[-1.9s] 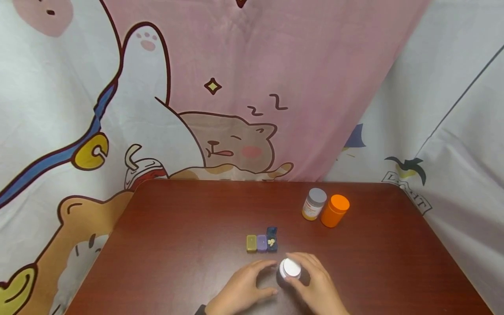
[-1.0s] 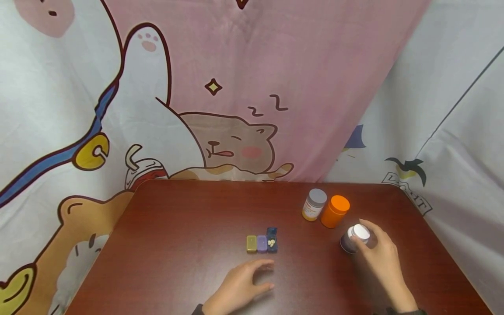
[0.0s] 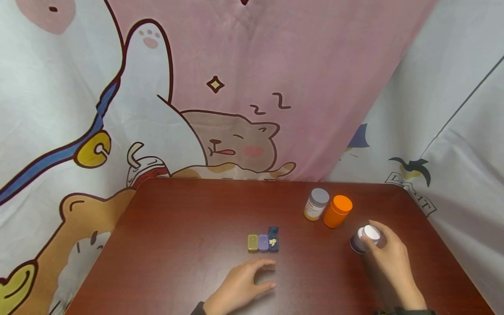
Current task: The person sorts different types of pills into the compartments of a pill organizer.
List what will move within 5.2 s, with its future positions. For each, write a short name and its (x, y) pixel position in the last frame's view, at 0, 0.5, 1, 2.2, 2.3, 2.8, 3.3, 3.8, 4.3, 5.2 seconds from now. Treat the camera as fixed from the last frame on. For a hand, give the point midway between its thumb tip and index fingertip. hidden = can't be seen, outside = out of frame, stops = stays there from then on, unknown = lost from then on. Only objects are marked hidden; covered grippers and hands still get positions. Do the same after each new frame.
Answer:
left hand: (275, 278) (275, 274) (264, 252) (262, 248) (262, 248) (261, 247) (262, 247) (258, 247) (254, 248) (253, 249)
right hand: (369, 231) (369, 232) (366, 232) (273, 236) (272, 237) (271, 252) (272, 263) (273, 263) (266, 258) (256, 249)

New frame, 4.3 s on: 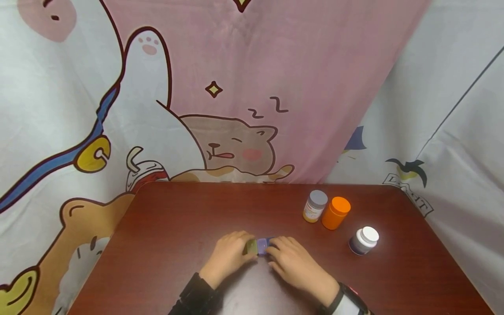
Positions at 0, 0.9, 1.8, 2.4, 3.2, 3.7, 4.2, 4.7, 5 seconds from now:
orange pill bottle: (335, 215) (335, 215) (335, 215) (335, 215) (335, 215) (335, 215) (332, 216) (332, 223) (320, 238)
orange bottle cap: (340, 206) (340, 206) (340, 206) (340, 206) (340, 206) (340, 206) (337, 205) (338, 212) (326, 228)
left hand: (254, 250) (252, 251) (253, 252) (253, 253) (253, 249) (243, 254) (238, 255) (244, 257) (257, 264)
right hand: (266, 260) (256, 251) (258, 253) (258, 230) (285, 239) (329, 215) (336, 206) (336, 213) (324, 228)

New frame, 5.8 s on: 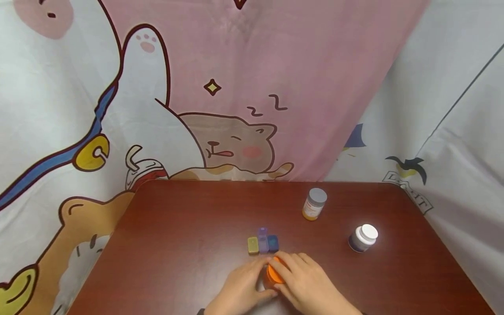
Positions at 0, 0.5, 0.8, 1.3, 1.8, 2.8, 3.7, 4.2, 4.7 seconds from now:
right hand: (272, 276) (264, 279) (268, 274) (270, 277) (271, 282) (281, 286) (269, 281) stops

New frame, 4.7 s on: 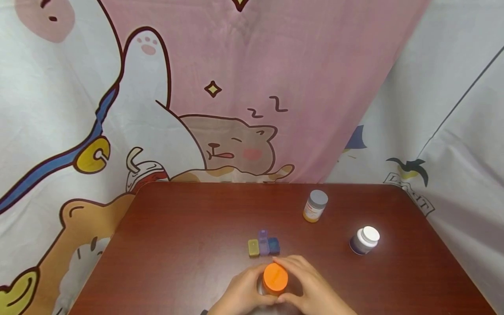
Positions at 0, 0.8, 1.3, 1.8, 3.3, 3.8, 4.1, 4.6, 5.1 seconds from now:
orange bottle cap: (276, 277) (276, 273) (277, 275) (278, 275) (277, 274) (278, 274) (279, 274) (288, 275) (331, 287)
right hand: (274, 282) (277, 288) (264, 284) (267, 287) (270, 281) (269, 282) (270, 282) (281, 282) (331, 299)

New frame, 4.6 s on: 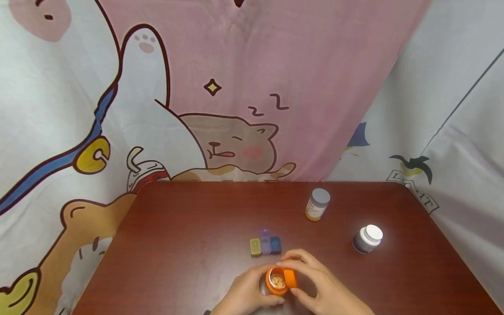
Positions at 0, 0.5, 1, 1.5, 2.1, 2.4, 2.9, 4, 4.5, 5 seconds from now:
orange pill bottle: (276, 282) (277, 282) (278, 284) (277, 285) (277, 285) (278, 285) (283, 276) (280, 240) (279, 237) (275, 238)
orange bottle cap: (290, 278) (333, 289) (349, 294) (350, 291) (352, 286) stops
left hand: (284, 289) (283, 290) (280, 290) (262, 266) (257, 247) stops
right hand: (283, 282) (334, 299) (350, 300) unknown

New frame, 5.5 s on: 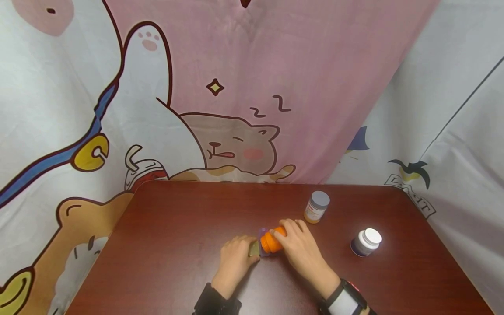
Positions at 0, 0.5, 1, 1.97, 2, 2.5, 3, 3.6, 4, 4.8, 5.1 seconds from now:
orange pill bottle: (274, 240) (274, 240) (273, 240) (276, 240) (277, 240) (279, 240) (282, 239) (288, 245) (289, 263) (281, 286) (278, 288)
right hand: (279, 238) (279, 238) (276, 237) (280, 239) (280, 240) (282, 241) (285, 241) (290, 249) (289, 269) (276, 293) (277, 292)

